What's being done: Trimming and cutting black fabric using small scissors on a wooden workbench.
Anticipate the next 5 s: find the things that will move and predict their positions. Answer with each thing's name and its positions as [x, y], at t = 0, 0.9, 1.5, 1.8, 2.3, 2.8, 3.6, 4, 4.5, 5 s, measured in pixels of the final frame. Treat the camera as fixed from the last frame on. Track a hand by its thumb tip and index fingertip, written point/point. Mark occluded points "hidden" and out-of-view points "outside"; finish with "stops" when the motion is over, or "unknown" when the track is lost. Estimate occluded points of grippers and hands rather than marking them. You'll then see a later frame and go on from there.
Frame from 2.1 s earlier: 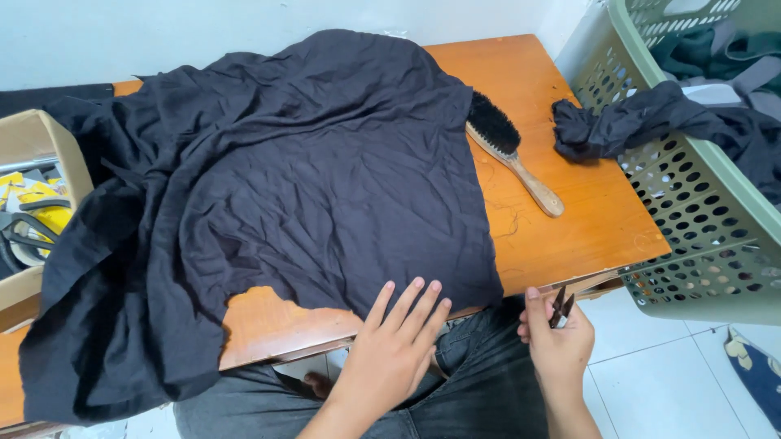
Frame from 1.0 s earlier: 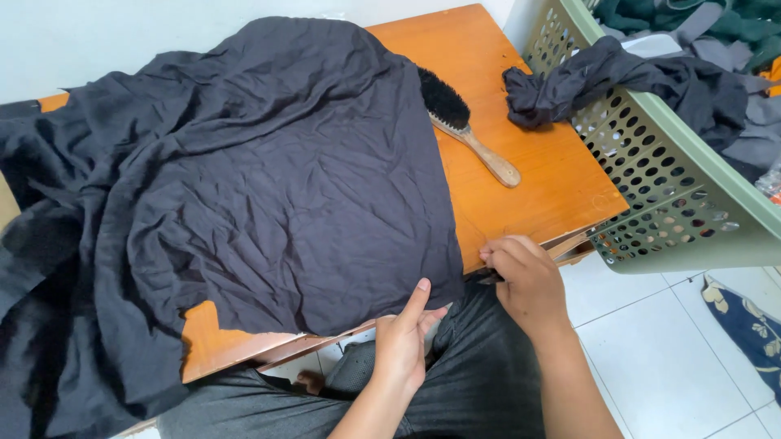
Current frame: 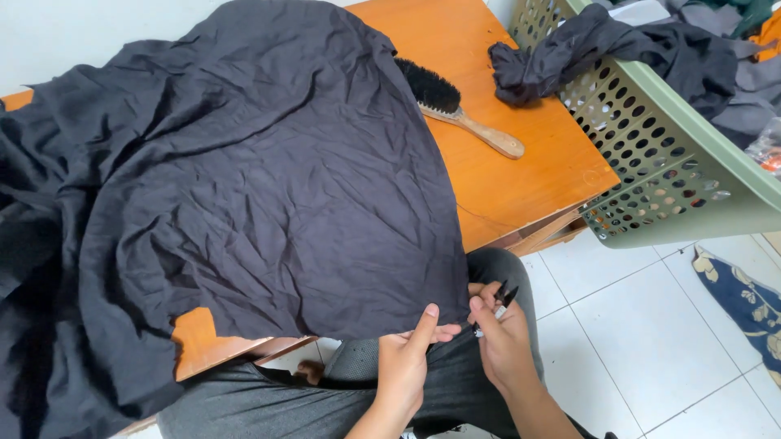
large black fabric garment: [238, 185] [245, 194] [237, 211] [266, 204] [281, 211] [287, 213] [292, 214] [281, 217] [255, 205] [276, 216]
small thread snip scissors: [500, 307] [520, 328] [514, 366] [496, 375] [498, 375] [503, 377] [514, 377] [511, 376] [511, 373] [509, 370]
left hand: [435, 306]/[450, 334] [470, 327]/[465, 347] [468, 346]/[470, 356] [474, 346]/[474, 358] [485, 345]/[489, 368] [496, 346]/[501, 377] [498, 346]/[500, 371] [493, 340]/[501, 353] [434, 285]/[413, 309] [479, 319]/[483, 339]
right hand: [475, 299]/[486, 313] [473, 329]/[507, 341] [538, 341]/[503, 364] [499, 362]/[479, 376] [504, 361]/[483, 385] [506, 359]/[489, 388] [515, 361]/[502, 392] [513, 361]/[503, 389] [512, 354]/[502, 380] [512, 353]/[497, 378]

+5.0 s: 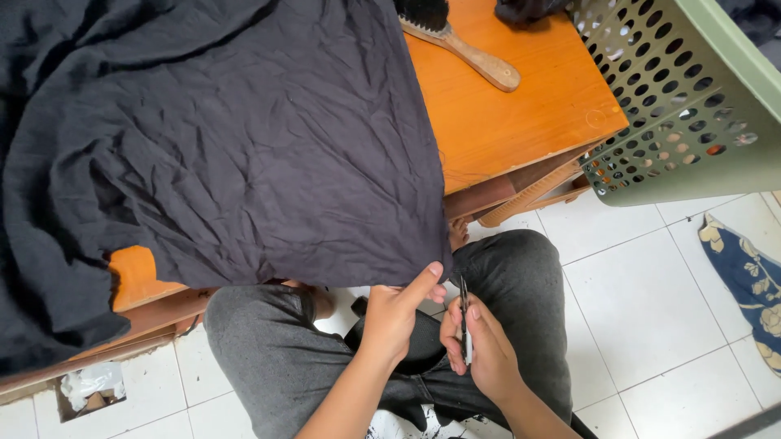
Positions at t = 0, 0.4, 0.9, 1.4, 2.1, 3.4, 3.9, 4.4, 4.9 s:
large black fabric garment: [205, 134] [212, 138] [219, 143] [222, 145] [219, 144] [219, 145] [218, 149] [214, 154] [216, 157]
left hand: [439, 267]/[442, 288] [448, 284]/[450, 309] [449, 285]/[457, 318] [455, 286]/[460, 327] [455, 287]/[462, 327] [444, 283]/[446, 309] [447, 290]/[447, 342] [445, 291]/[445, 345] [445, 296]/[436, 352]
right hand: [470, 305]/[453, 329] [469, 306]/[447, 331] [469, 308]/[448, 339] [470, 308]/[450, 341] [468, 307]/[452, 342] [470, 300]/[444, 326] [463, 302]/[442, 333] [459, 300]/[440, 333] [463, 310]/[429, 324]

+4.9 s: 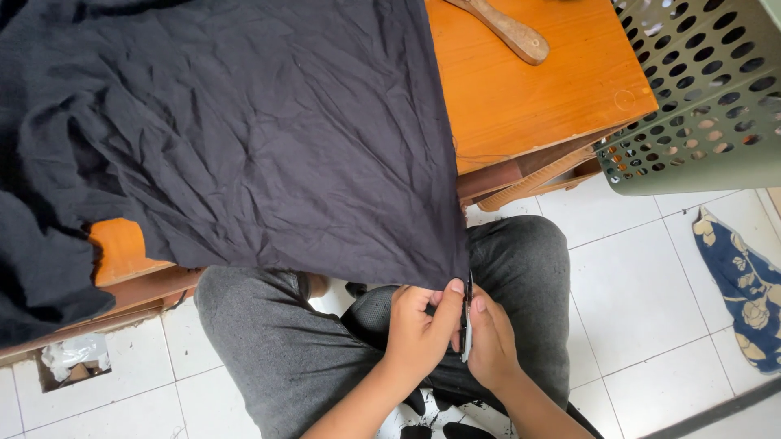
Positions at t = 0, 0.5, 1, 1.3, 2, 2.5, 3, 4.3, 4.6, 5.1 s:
large black fabric garment: [211, 117] [213, 124] [214, 124] [215, 124] [215, 125] [214, 126] [213, 129] [211, 132] stops
left hand: [459, 282]/[447, 340] [459, 289]/[448, 313] [459, 289]/[443, 319] [460, 288]/[443, 320] stops
right hand: [477, 297]/[437, 310] [474, 303]/[437, 301] [473, 301]/[434, 300] [475, 300]/[435, 299] [474, 297]/[437, 299] [473, 294]/[438, 307] [473, 290]/[443, 312] [471, 286]/[444, 312] stops

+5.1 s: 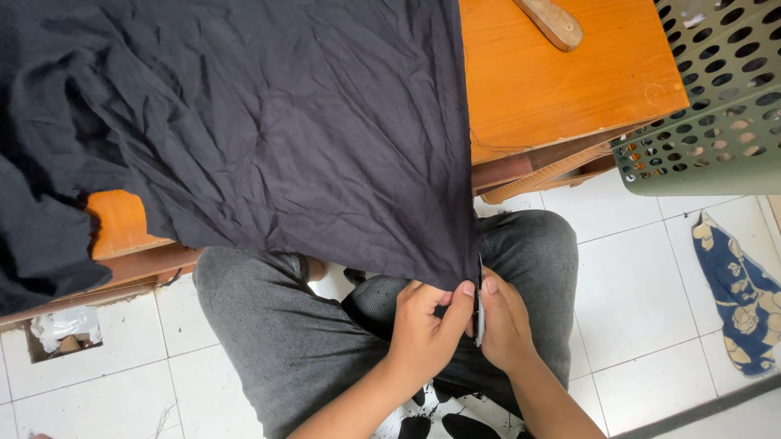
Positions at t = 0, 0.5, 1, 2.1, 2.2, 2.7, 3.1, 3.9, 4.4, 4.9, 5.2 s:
large black fabric garment: [222, 105] [222, 106] [220, 106] [216, 107] [216, 107] [217, 108] [206, 103] [219, 60] [246, 69] [263, 80] [262, 79]
small thread snip scissors: [480, 304] [479, 303] [479, 301] [479, 299] [478, 298] [487, 287] [500, 252] [490, 248] [475, 273] [480, 318] [484, 324]
left hand: [468, 288]/[458, 320] [467, 288]/[459, 320] [469, 290]/[455, 323] [465, 290]/[447, 323] [464, 290]/[448, 321] [461, 288]/[449, 317] [461, 276]/[428, 309] [451, 231]/[447, 223] [466, 244]/[455, 255] [474, 271]/[470, 315] [481, 279]/[475, 324]
right hand: [486, 278]/[461, 311] [485, 277]/[458, 309] [485, 277]/[461, 307] [484, 274]/[455, 303] [483, 271]/[454, 303] [500, 264]/[476, 290] [481, 252]/[469, 232] [500, 236]/[469, 243] [488, 261]/[449, 262] [492, 298]/[461, 322] [496, 303]/[468, 327]

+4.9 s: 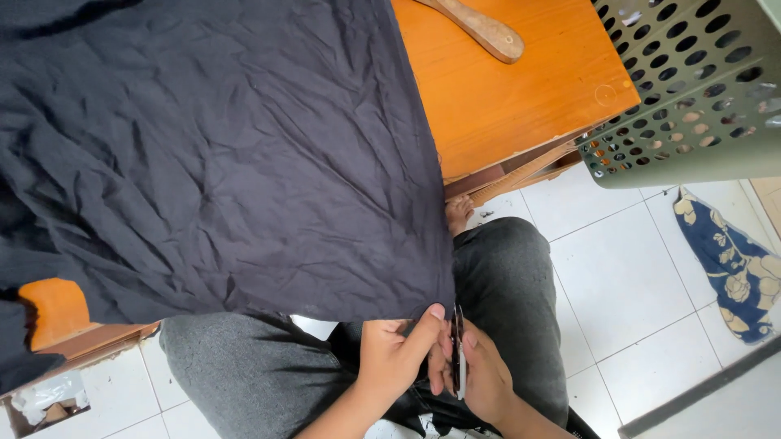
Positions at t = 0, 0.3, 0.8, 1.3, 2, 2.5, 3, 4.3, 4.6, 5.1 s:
large black fabric garment: [189, 144] [186, 144] [203, 144] [209, 145] stops
left hand: [442, 309]/[445, 355] [450, 316]/[451, 364] [451, 310]/[454, 354] [454, 310]/[457, 355] [450, 310]/[455, 361] [450, 308]/[457, 356] stops

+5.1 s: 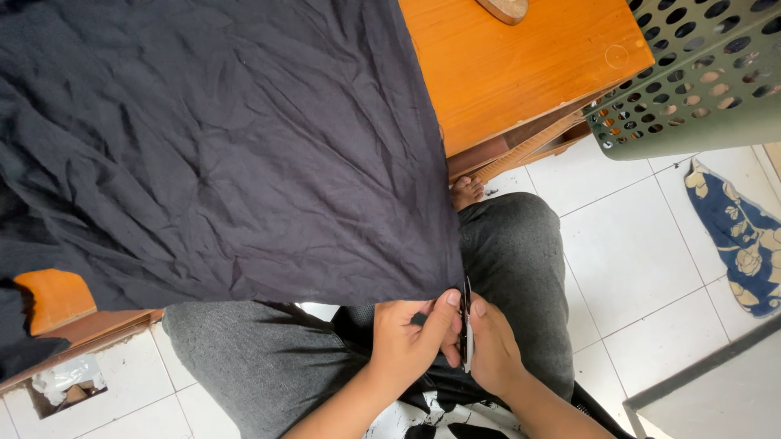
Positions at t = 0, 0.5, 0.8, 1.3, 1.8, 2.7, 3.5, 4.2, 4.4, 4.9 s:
left hand: [453, 293]/[460, 333] [452, 291]/[460, 328] [452, 289]/[459, 328] [451, 287]/[460, 325] [452, 289]/[460, 325] [456, 296]/[451, 338] stops

